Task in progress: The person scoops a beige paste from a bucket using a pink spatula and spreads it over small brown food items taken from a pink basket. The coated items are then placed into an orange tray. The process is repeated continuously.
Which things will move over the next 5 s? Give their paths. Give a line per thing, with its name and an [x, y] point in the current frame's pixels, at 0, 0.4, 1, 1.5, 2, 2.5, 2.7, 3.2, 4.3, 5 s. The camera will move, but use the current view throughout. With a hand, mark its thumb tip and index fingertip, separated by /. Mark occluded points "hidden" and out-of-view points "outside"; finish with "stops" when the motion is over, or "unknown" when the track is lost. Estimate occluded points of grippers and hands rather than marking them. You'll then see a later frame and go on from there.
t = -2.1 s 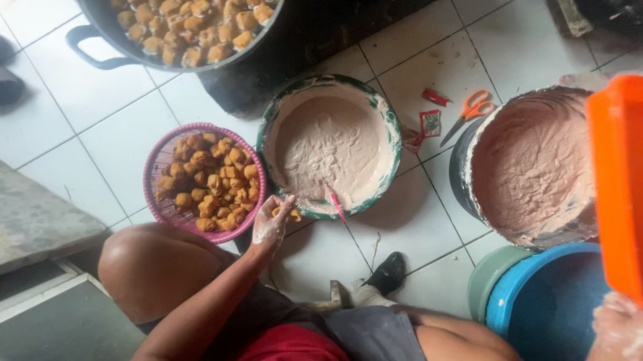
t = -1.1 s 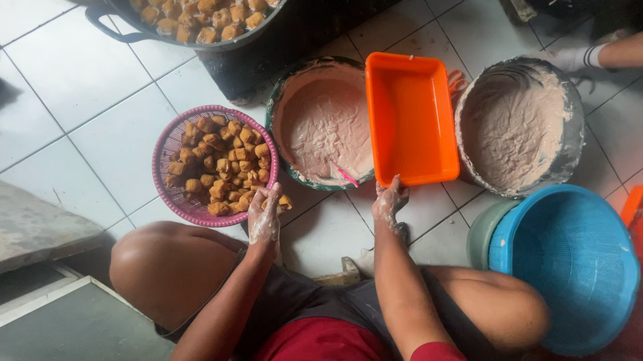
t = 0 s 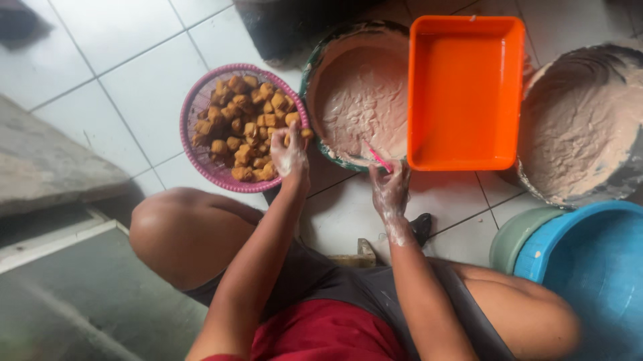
pink spatula: [378, 157] [370, 156] [360, 154] [374, 148] [392, 130] [425, 116] [441, 115] [495, 121] [332, 118] [405, 89]
brown fried tofu piece: [305, 133] [297, 129] [286, 122] [345, 127] [369, 128] [382, 91] [389, 76] [433, 83] [493, 114] [493, 114]
left hand: [296, 121]/[296, 133] [274, 159]/[260, 159] [285, 128]/[279, 126] [348, 123]/[343, 126] [354, 130]/[363, 100] [390, 101]/[389, 82] [395, 90]/[394, 66] [441, 90]/[437, 78] [250, 135]/[238, 130] [374, 99]/[371, 111]
right hand: [380, 169]/[394, 167] [376, 153]/[380, 156] [366, 166]/[362, 163] [384, 161]/[369, 167] [404, 151]/[406, 140] [431, 139]/[438, 129] [448, 139]/[450, 131] [488, 148]/[468, 147] [334, 137]/[330, 137] [382, 108]/[383, 115]

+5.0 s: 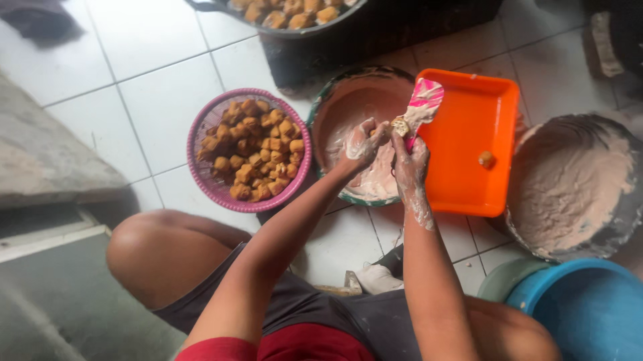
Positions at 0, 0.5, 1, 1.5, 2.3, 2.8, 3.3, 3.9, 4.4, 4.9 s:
pink spatula: [418, 118] [433, 134] [438, 131] [428, 138] [574, 185] [411, 145] [358, 178] [379, 149] [415, 148] [389, 159]
brown fried tofu piece: [399, 126] [418, 134] [425, 133] [395, 110] [442, 175] [488, 184] stops
brown fried tofu piece: hidden hidden hidden hidden hidden hidden hidden [356, 154] [383, 161] [350, 138]
left hand: [386, 125]/[382, 137] [417, 130]/[416, 133] [416, 147]/[427, 124] [407, 119]/[405, 109] [449, 184]/[447, 171] [331, 134]/[332, 123] [287, 157]/[275, 150] [348, 155]/[339, 153] [381, 166]/[379, 159] [362, 133]/[359, 140]
right hand: [395, 133]/[395, 140] [437, 152]/[418, 152] [440, 154]/[432, 155] [431, 156]/[441, 154] [562, 194]/[537, 189] [412, 161]/[402, 167] [366, 184]/[365, 183] [360, 171]/[367, 165] [384, 170]/[392, 159] [401, 166]/[381, 179]

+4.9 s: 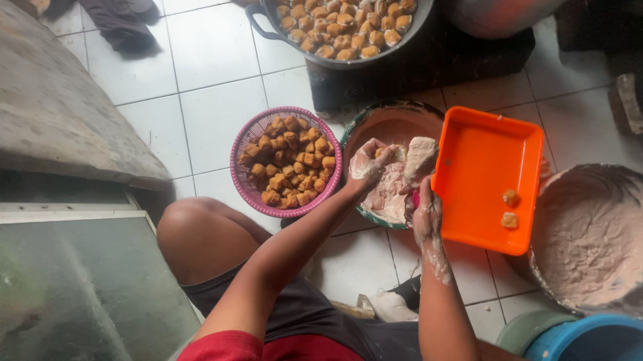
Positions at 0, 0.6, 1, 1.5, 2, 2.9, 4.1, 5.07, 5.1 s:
pink spatula: [417, 175] [425, 162] [431, 164] [430, 148] [410, 177] [388, 208] [408, 197] [422, 180] [422, 180]
brown fried tofu piece: [382, 152] [411, 155] [402, 136] [420, 138] [432, 163] [489, 235] stops
left hand: [393, 148]/[390, 155] [404, 169]/[407, 149] [408, 149]/[402, 134] [411, 147]/[414, 133] [429, 174]/[422, 165] [319, 147]/[316, 140] [362, 189]/[351, 184] [387, 192]/[390, 193] [389, 193]/[390, 194]
right hand: [428, 183]/[407, 194] [434, 178]/[431, 180] [435, 179]/[441, 183] [442, 173]/[429, 179] [395, 201]/[384, 209] [398, 214]/[399, 213] [392, 206]/[393, 206] [400, 194]/[401, 194] [399, 194]/[401, 194]

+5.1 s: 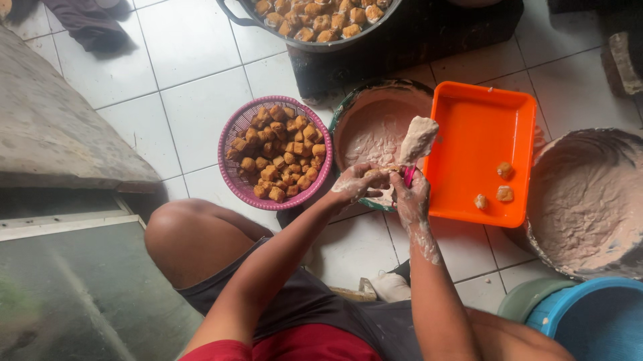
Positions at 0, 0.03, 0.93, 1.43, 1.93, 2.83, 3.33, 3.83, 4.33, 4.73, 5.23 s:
pink spatula: [414, 155] [413, 155] [410, 153] [416, 151] [399, 164] [387, 184] [375, 203] [385, 188] [398, 178] [421, 169] [393, 186]
brown fried tofu piece: [388, 174] [386, 175] [386, 145] [376, 119] [396, 133] [500, 218] stops
brown fried tofu piece: hidden hidden hidden hidden hidden hidden hidden hidden [363, 175] [390, 181] [367, 164]
left hand: [380, 171]/[383, 173] [382, 172]/[383, 173] [387, 161]/[382, 142] [376, 131]/[379, 114] [396, 143]/[393, 124] [454, 213]/[467, 192] [287, 168]/[286, 166] [294, 184]/[292, 181] [359, 184]/[364, 177] [379, 184]/[373, 172] [373, 165]/[369, 169]
right hand: [392, 172]/[394, 172] [391, 172]/[393, 172] [413, 173]/[413, 171] [427, 172]/[428, 173] [407, 177]/[393, 186] [377, 208]/[371, 209] [383, 206]/[388, 207] [381, 198]/[382, 193] [373, 189]/[381, 186] [392, 185]/[397, 183] [402, 187]/[386, 204]

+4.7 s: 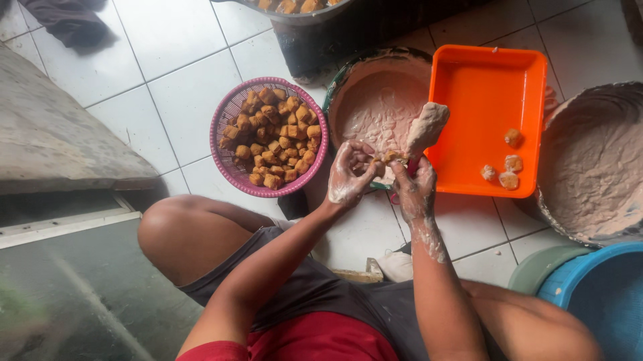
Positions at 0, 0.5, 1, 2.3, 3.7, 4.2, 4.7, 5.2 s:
pink spatula: [422, 142] [394, 162] [398, 147] [411, 141] [381, 175] [382, 166] [389, 159] [396, 159]
brown fried tofu piece: [390, 157] [362, 141] [386, 152] [387, 125] [488, 168] stops
brown fried tofu piece: hidden hidden hidden hidden hidden hidden [327, 159] [372, 172]
left hand: [378, 162]/[371, 150] [371, 142]/[368, 146] [385, 161]/[384, 131] [392, 136]/[388, 116] [273, 135]/[270, 128] [283, 179]/[284, 174] [323, 158]/[324, 157] [367, 173]/[368, 170]
right hand: [392, 162]/[398, 159] [403, 163]/[387, 181] [401, 163]/[393, 166] [416, 169]/[398, 170] [392, 181]/[395, 185] [386, 179]/[384, 178] [374, 175]/[378, 177] [372, 179]/[380, 169]

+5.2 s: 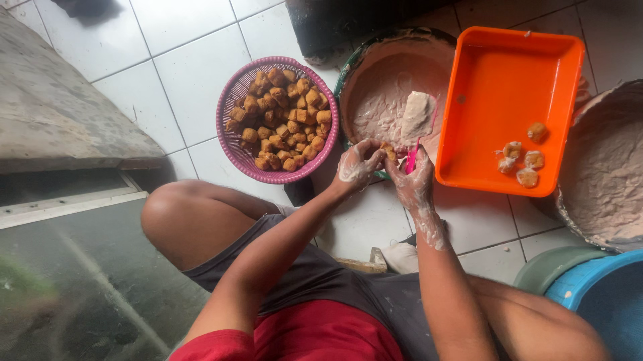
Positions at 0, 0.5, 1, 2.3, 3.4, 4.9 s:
pink spatula: [414, 138] [419, 132] [419, 131] [415, 125] [381, 165] [394, 148]
brown fried tofu piece: [388, 151] [393, 143] [396, 123] [399, 90] [480, 165] [484, 177]
left hand: [382, 152]/[383, 149] [381, 142]/[381, 147] [404, 125]/[396, 112] [391, 93]/[402, 71] [472, 175]/[470, 155] [344, 150]/[346, 149]
right hand: [387, 159]/[396, 149] [397, 148]/[400, 148] [422, 150]/[404, 154] [426, 146]/[437, 142] [379, 182]/[365, 187] [374, 165]/[381, 164]

